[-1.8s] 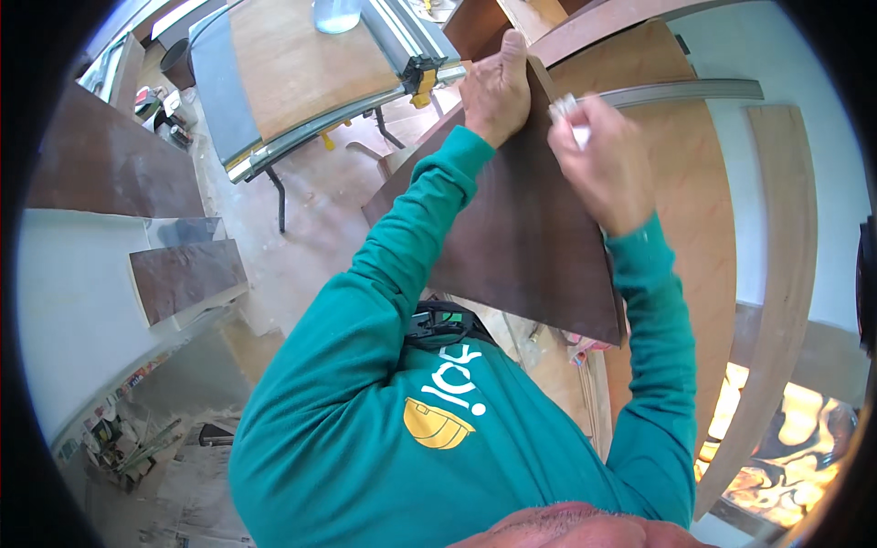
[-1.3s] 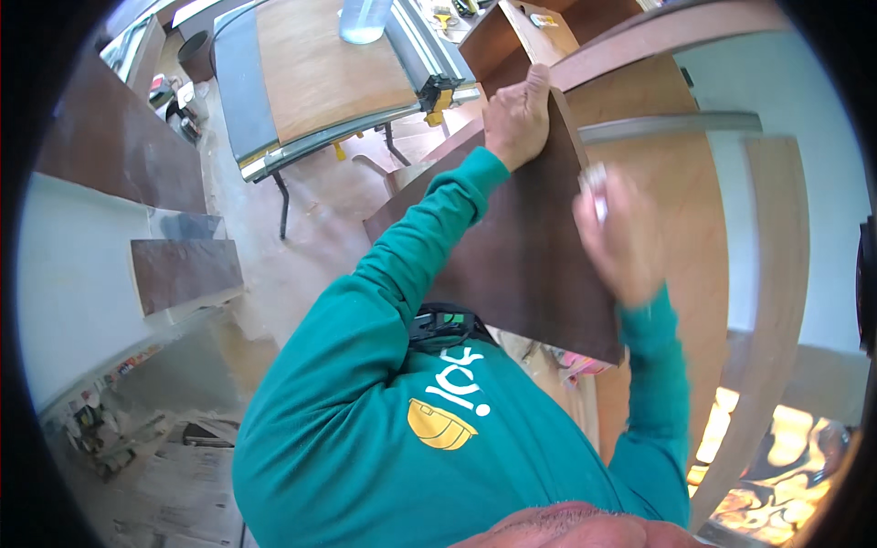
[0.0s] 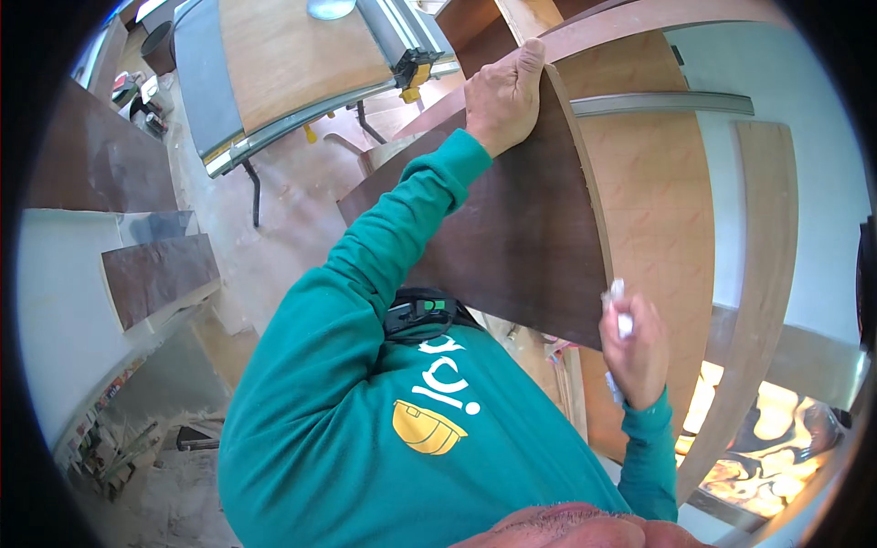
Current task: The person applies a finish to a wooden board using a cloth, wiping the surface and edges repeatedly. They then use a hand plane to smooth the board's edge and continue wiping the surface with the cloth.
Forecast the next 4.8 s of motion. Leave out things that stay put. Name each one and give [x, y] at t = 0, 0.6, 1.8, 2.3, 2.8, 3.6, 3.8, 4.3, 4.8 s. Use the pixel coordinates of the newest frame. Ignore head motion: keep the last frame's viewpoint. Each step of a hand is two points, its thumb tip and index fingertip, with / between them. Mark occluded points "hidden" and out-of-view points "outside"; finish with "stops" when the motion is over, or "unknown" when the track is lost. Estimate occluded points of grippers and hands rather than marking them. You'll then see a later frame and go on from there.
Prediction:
dark brown wooden board: [500, 219] [511, 241] [521, 214] [492, 216] [505, 220] [500, 215] [494, 216] [497, 214] [507, 218]
white cloth: [612, 388] [612, 388] [611, 310] [639, 321] [602, 227] [597, 278] [592, 155] [588, 192] [620, 79]
left hand: [538, 44]/[534, 81] [512, 49]/[513, 40] [584, 341]/[581, 296] [501, 25]/[515, 71] [514, 37]/[506, 85] [526, 46]/[530, 76] [524, 46]/[531, 80] [527, 47]/[534, 71] [516, 45]/[529, 83]
right hand: [610, 306]/[619, 306] [635, 166]/[606, 179] [565, 295]/[556, 270] [585, 266]/[604, 250] [579, 207]/[593, 199] [596, 265]/[606, 259] [569, 173]/[587, 174] [581, 219]/[599, 221] [539, 107]/[558, 100]

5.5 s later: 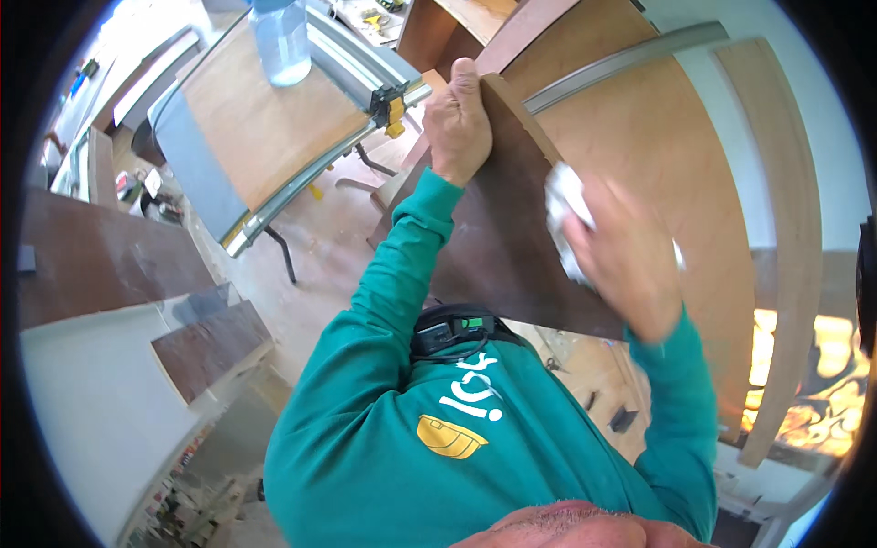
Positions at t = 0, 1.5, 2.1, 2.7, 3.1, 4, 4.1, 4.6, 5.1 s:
dark brown wooden board: [504, 230] [502, 240] [518, 236] [521, 241] [522, 250] [511, 246] stops
white cloth: [567, 216] [554, 198] [538, 152] [509, 139] [517, 160] [488, 136] [496, 149] [580, 34] [468, 75]
left hand: [462, 65]/[486, 91] [462, 73]/[497, 82] [457, 80]/[495, 99] [440, 82]/[483, 98] [432, 82]/[469, 93] [420, 84]/[459, 88] [420, 85]/[460, 88] [419, 92]/[458, 98] [413, 89]/[440, 64]
right hand: [569, 212]/[578, 184] [547, 153]/[562, 146] [509, 104]/[516, 106] [497, 87]/[484, 92] [496, 99]/[483, 105] [474, 83]/[464, 91] [474, 90]/[464, 95] [583, 15]/[574, 11] [463, 78]/[455, 75]

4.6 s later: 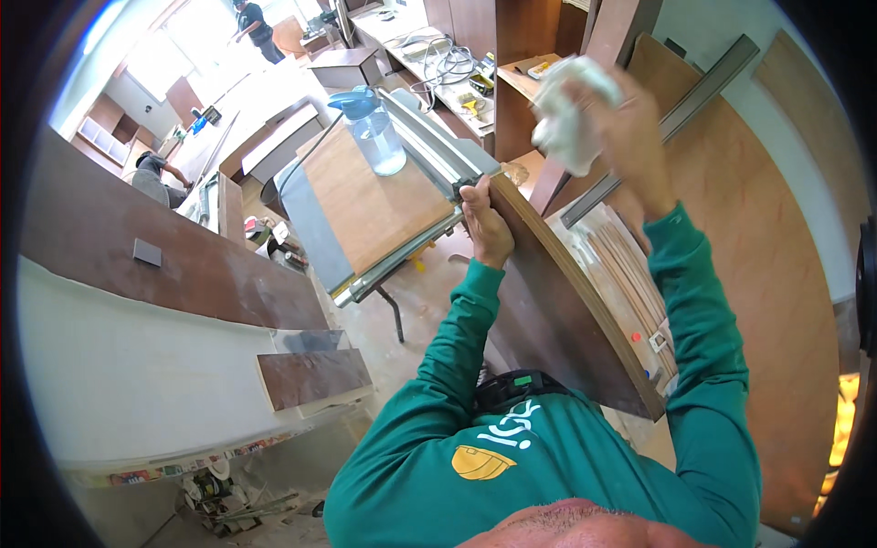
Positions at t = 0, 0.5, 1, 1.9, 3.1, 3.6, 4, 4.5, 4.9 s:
dark brown wooden board: [552, 315] [551, 315] [549, 315] [547, 307] [581, 339] [568, 324] [561, 321] [567, 321] [605, 340]
white cloth: [569, 114] [500, 170] [577, 202] [584, 279] [619, 307] [557, 241] [568, 265] [621, 327] [633, 350]
left hand: [460, 191]/[507, 188] [455, 189]/[488, 160] [455, 185]/[485, 157] [476, 178]/[507, 166] [640, 387]/[614, 355] [673, 394]/[654, 395] [673, 397]/[657, 398] [663, 394]/[648, 394] [629, 428]/[577, 337]
right hand: [561, 96]/[560, 92] [492, 175]/[493, 171] [559, 175]/[562, 179] [590, 298]/[600, 279] [618, 309]/[597, 283] [556, 246]/[542, 231] [569, 273]/[553, 253] [613, 340]/[605, 328] [630, 334]/[624, 326]

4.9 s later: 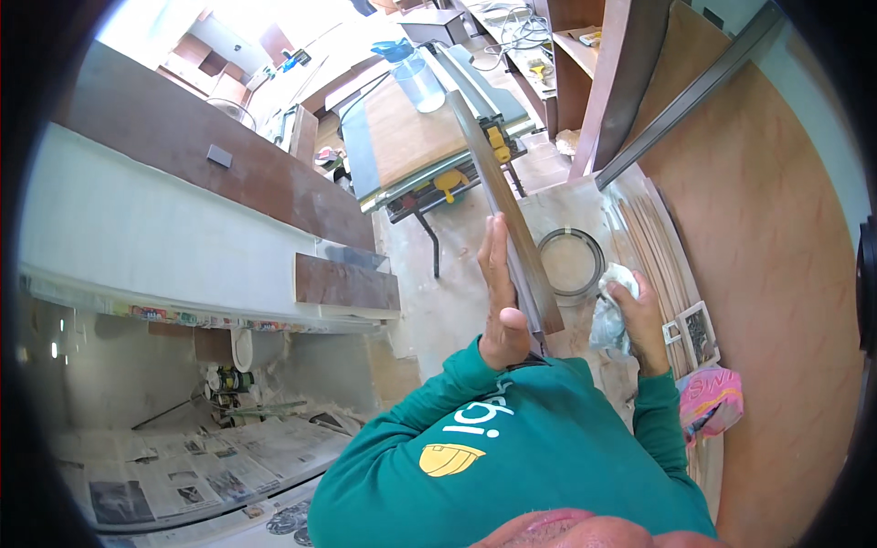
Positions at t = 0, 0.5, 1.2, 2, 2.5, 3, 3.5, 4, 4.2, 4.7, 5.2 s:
dark brown wooden board: [511, 226] [510, 239] [511, 233] [521, 226] [512, 215] [541, 229] [543, 231] [530, 236] [531, 235] [524, 225] [519, 232]
white cloth: [612, 304] [590, 313] [562, 293] [540, 261] [534, 253] [436, 117] [425, 111] [616, 288] [597, 341] hidden hidden
left hand: [524, 336]/[493, 224] [496, 325]/[482, 219] [497, 301]/[490, 245] [481, 87]/[494, 93] [449, 90]/[471, 105] [476, 89]/[500, 96] [478, 89]/[508, 96] [472, 67]/[460, 50] [580, 115]/[574, 86] [591, 163]/[578, 142] [590, 163]/[576, 142]
right hand: [610, 282]/[609, 276] [586, 297]/[585, 293] [548, 306]/[558, 284] [545, 276]/[566, 260] [524, 269]/[545, 251] [488, 116]/[505, 115] [498, 111]/[516, 111] [617, 266]/[621, 264] [586, 325]/[592, 321] [583, 372]/[593, 363] [596, 391]/[605, 384]

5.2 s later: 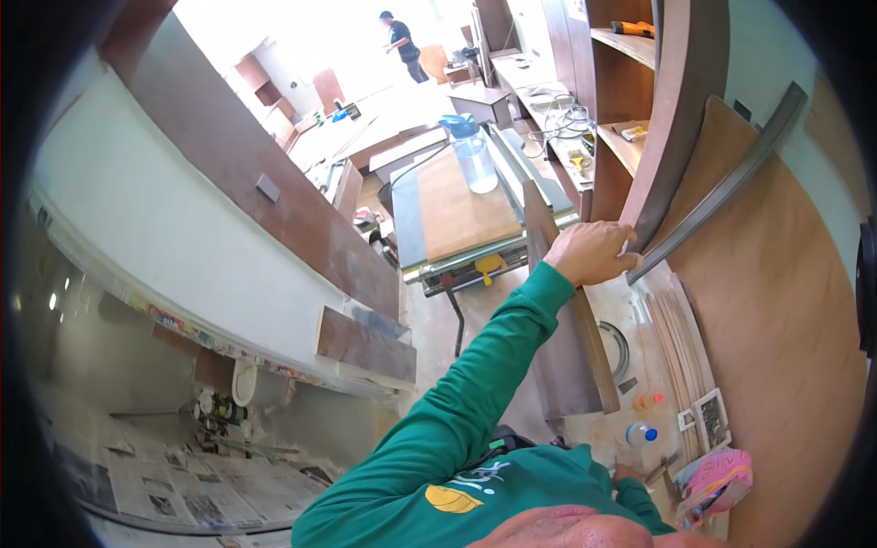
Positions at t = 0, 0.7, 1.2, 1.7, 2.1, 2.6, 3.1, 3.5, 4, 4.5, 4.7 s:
dark brown wooden board: [569, 322] [575, 321] [574, 324] [571, 331] [568, 334] [572, 331] [570, 335] stops
right hand: [606, 476]/[615, 470] [628, 484]/[632, 476] [673, 357]/[678, 362] [509, 264]/[532, 251] [511, 273]/[535, 271] [516, 275]/[537, 271] [523, 272]/[538, 267] [518, 274]/[533, 267] [521, 273]/[536, 266] [522, 271]/[538, 265] [525, 268]/[543, 264]

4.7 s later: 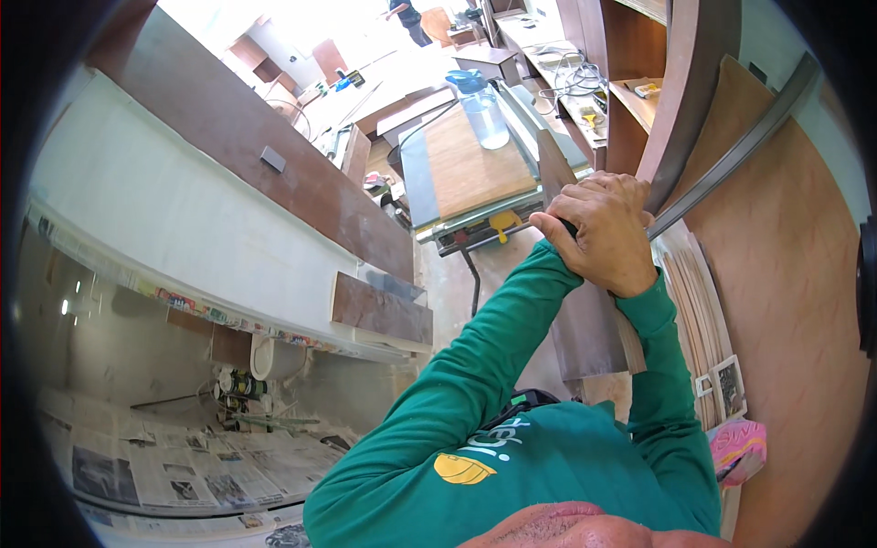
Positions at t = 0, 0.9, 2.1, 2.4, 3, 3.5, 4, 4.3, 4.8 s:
dark brown wooden board: [586, 296] [589, 293] [588, 290] [586, 291] [585, 291] [585, 262] [581, 253] stops
left hand: [651, 223]/[635, 202] [650, 227]/[636, 203] [655, 224]/[638, 199] [655, 225]/[640, 197] [654, 226]/[644, 191] [548, 109]/[531, 96] [535, 152]/[538, 166] [525, 139]/[526, 158] [526, 142]/[526, 158]

